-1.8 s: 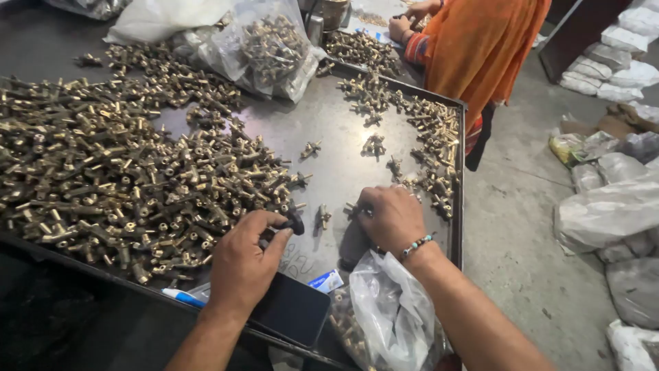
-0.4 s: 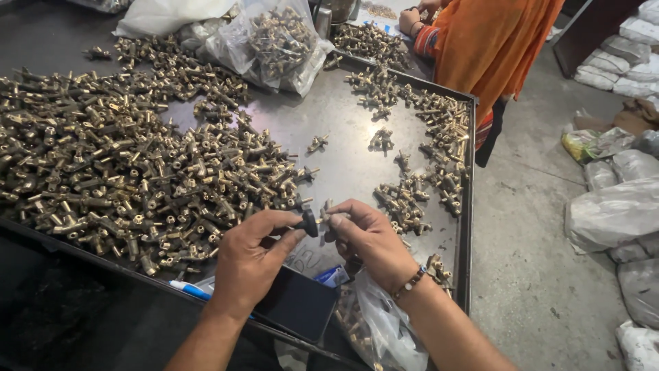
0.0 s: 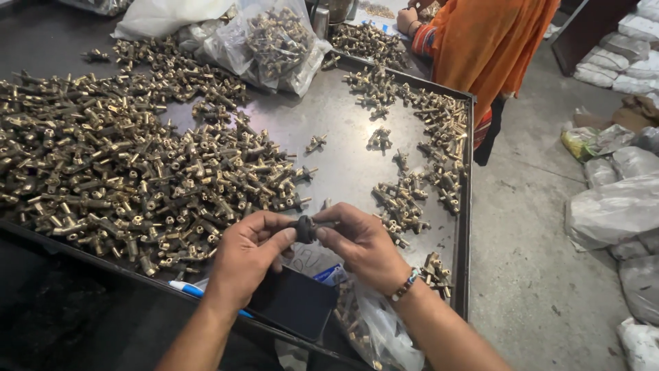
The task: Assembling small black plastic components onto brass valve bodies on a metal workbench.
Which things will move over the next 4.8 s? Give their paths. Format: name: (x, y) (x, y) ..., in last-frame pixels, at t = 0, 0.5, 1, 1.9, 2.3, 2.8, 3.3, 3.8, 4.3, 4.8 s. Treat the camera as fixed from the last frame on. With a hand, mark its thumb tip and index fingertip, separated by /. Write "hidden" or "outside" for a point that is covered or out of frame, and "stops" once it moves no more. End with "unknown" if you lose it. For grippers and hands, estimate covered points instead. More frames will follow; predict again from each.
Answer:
brass valve body: (322, 228) (329, 227) (383, 192) hidden hidden hidden hidden hidden hidden hidden
brass valve body: hidden hidden hidden (351, 236) (349, 227) (325, 223) (329, 237) (327, 235) (286, 137) hidden
left hand: (292, 233)/(296, 226) (301, 244)/(298, 228) (296, 240)/(292, 226) (301, 247)/(298, 233) (301, 247)/(298, 234) (293, 234)/(289, 221) (303, 244)/(300, 227) (298, 243)/(297, 228) (293, 232)/(288, 219) (297, 234)/(292, 221)
right hand: (320, 234)/(314, 226) (331, 216)/(334, 238) (374, 207)/(373, 192) (370, 245)/(368, 221) (360, 232)/(356, 223) (338, 227)/(329, 220) (331, 234)/(323, 233) (328, 232)/(332, 244) (328, 189)/(323, 155) (340, 213)/(346, 203)

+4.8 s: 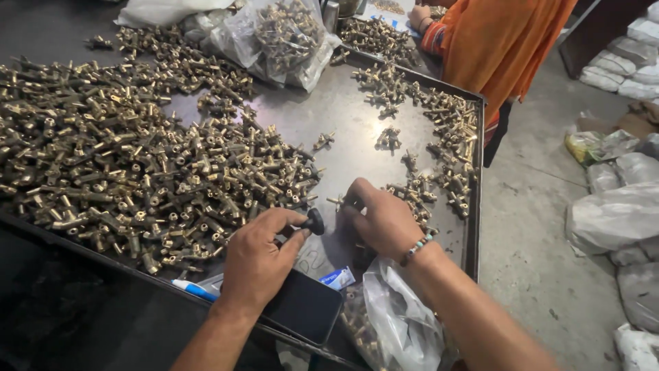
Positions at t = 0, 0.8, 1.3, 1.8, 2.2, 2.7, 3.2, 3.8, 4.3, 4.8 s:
black round-headed tool: (314, 222) (316, 222) (319, 223) (326, 230) (319, 236) (316, 234) (327, 232) (325, 228) (312, 224) (319, 229)
brass valve body: (341, 203) (335, 223) (339, 224) (340, 233) (336, 239) (334, 234) (342, 232) (351, 221) hidden hidden
left hand: (305, 233)/(300, 220) (308, 231)/(307, 217) (310, 233)/(310, 219) (313, 240)/(314, 225) (310, 246)/(309, 229) (302, 238)/(309, 224) (313, 241)/(314, 227) (319, 236)/(313, 224) (304, 233)/(296, 222) (311, 239)/(305, 225)
right hand: (348, 211)/(354, 201) (345, 229)/(342, 219) (347, 226)/(344, 219) (344, 229)/(339, 225) (339, 237)/(336, 231) (335, 242)/(334, 230) (347, 227)/(340, 228) (362, 214)/(358, 216) (349, 174)/(357, 136) (392, 201)/(397, 183)

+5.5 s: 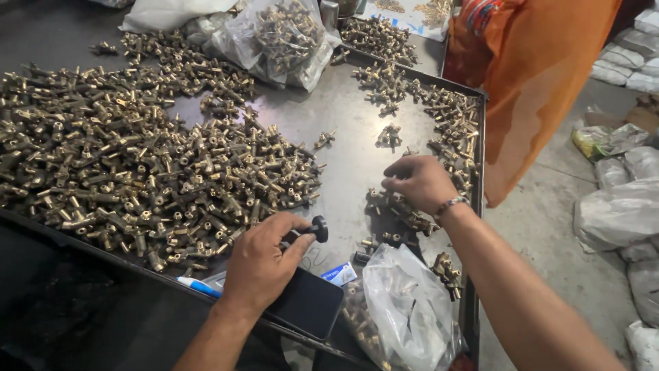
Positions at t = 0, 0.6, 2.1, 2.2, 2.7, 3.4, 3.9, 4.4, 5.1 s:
black round-headed tool: (318, 229) (306, 219) (327, 215) (321, 212) (265, 188) (276, 194) (289, 198) (254, 198) (259, 203)
brass valve body: (393, 183) (335, 215) (341, 219) (339, 215) (287, 264) (285, 262) (345, 198) (307, 217) (285, 253)
left hand: (311, 238)/(304, 226) (298, 228)/(294, 219) (317, 228)/(319, 214) (314, 222)/(314, 209) (261, 197)/(253, 192) (270, 201)/(262, 194) (279, 208)/(276, 200) (250, 210)/(243, 201) (256, 212)/(251, 205)
right hand: (386, 184)/(389, 174) (346, 200)/(341, 205) (347, 208)/(340, 211) (350, 207)/(341, 207) (299, 258)/(295, 249) (298, 253)/(293, 245) (361, 197)/(354, 192) (311, 199)/(305, 203) (295, 246)/(291, 241)

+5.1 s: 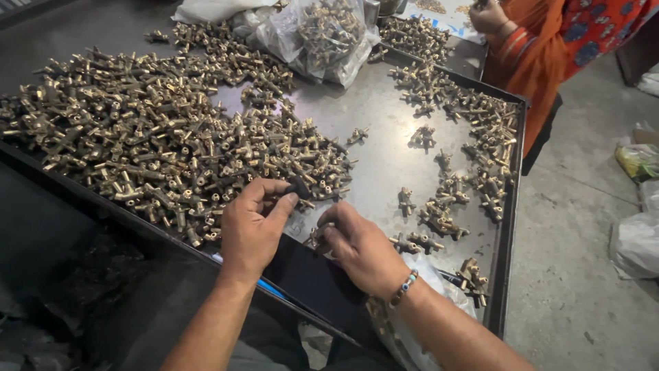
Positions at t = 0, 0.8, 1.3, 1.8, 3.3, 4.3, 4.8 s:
black round-headed tool: (297, 188) (296, 184) (299, 186) (304, 192) (355, 206) (347, 198) (357, 207)
brass valve body: (317, 238) (333, 205) hidden hidden hidden hidden hidden
brass valve body: (406, 201) (406, 201) (406, 199) (406, 198) (371, 211) (410, 183) (450, 137)
left hand: (292, 196)/(288, 188) (291, 194)/(285, 186) (292, 193)/(286, 186) (297, 200)/(292, 193) (346, 215)/(344, 202) (340, 208)/(334, 197) (348, 217)/(346, 203)
right hand: (328, 231)/(324, 227) (341, 195)/(336, 194) (382, 186)/(379, 170) (403, 202)/(411, 195) (382, 213)/(373, 212) (412, 175)/(400, 183) (444, 204)/(448, 190)

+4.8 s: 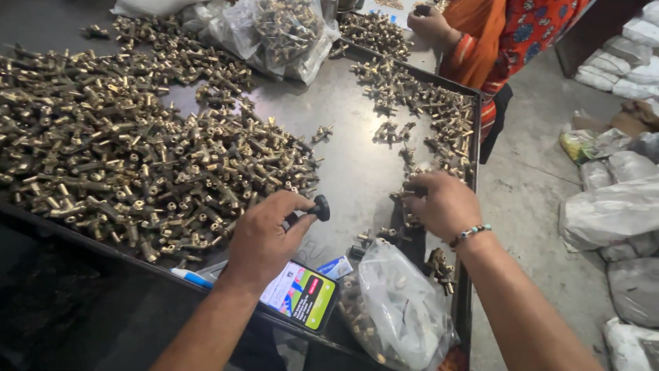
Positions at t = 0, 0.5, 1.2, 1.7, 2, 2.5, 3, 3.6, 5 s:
black round-headed tool: (320, 208) (321, 214) (317, 200) (318, 207) (316, 211) (322, 214) (318, 211) (292, 184) (315, 201)
brass valve body: hidden (406, 191) (359, 189) (334, 207) (334, 210) (337, 217) (338, 214) (361, 185) hidden
left hand: (312, 219)/(308, 204) (314, 225)/(308, 211) (310, 212)/(304, 199) (311, 217)/(310, 201) (309, 221)/(310, 205) (313, 224)/(313, 207) (311, 220)/(310, 205) (285, 197)/(282, 186) (308, 212)/(305, 197)
right hand: (407, 198)/(410, 184) (400, 197)/(401, 187) (364, 192)/(362, 189) (342, 215)/(338, 205) (339, 219)/(336, 206) (339, 220)/(334, 213) (338, 215)/(334, 209) (364, 182)/(356, 185) (388, 199)/(390, 190)

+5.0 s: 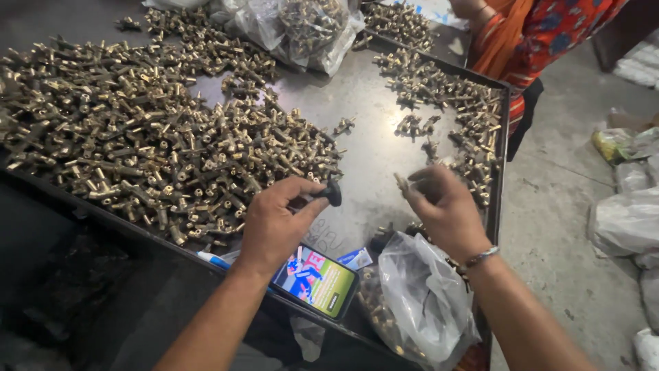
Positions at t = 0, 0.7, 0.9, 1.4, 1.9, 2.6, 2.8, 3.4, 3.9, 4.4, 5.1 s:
black round-headed tool: (332, 193) (328, 198) (320, 193) (319, 193) (333, 192) (345, 201) (334, 202) (305, 171) (316, 203) (324, 209) (322, 209)
brass valve body: (405, 185) (346, 202) (348, 205) (361, 193) (357, 198) (358, 204) (349, 204) (382, 190) hidden hidden hidden
left hand: (325, 203)/(321, 188) (317, 207)/(319, 193) (312, 202)/(311, 185) (311, 202)/(312, 186) (320, 201)/(323, 187) (333, 206)/(333, 190) (324, 203)/(328, 196) (296, 180)/(291, 166) (307, 214)/(305, 199) (314, 219)/(312, 205) (313, 220)/(311, 205)
right hand: (406, 193)/(408, 185) (358, 193)/(348, 199) (362, 196)/(350, 208) (374, 190)/(362, 203) (371, 191)/(358, 201) (365, 195)/(353, 198) (359, 202)/(351, 200) (393, 180)/(383, 199) (350, 268)/(344, 207) (349, 285)/(339, 214) (435, 214)/(440, 192)

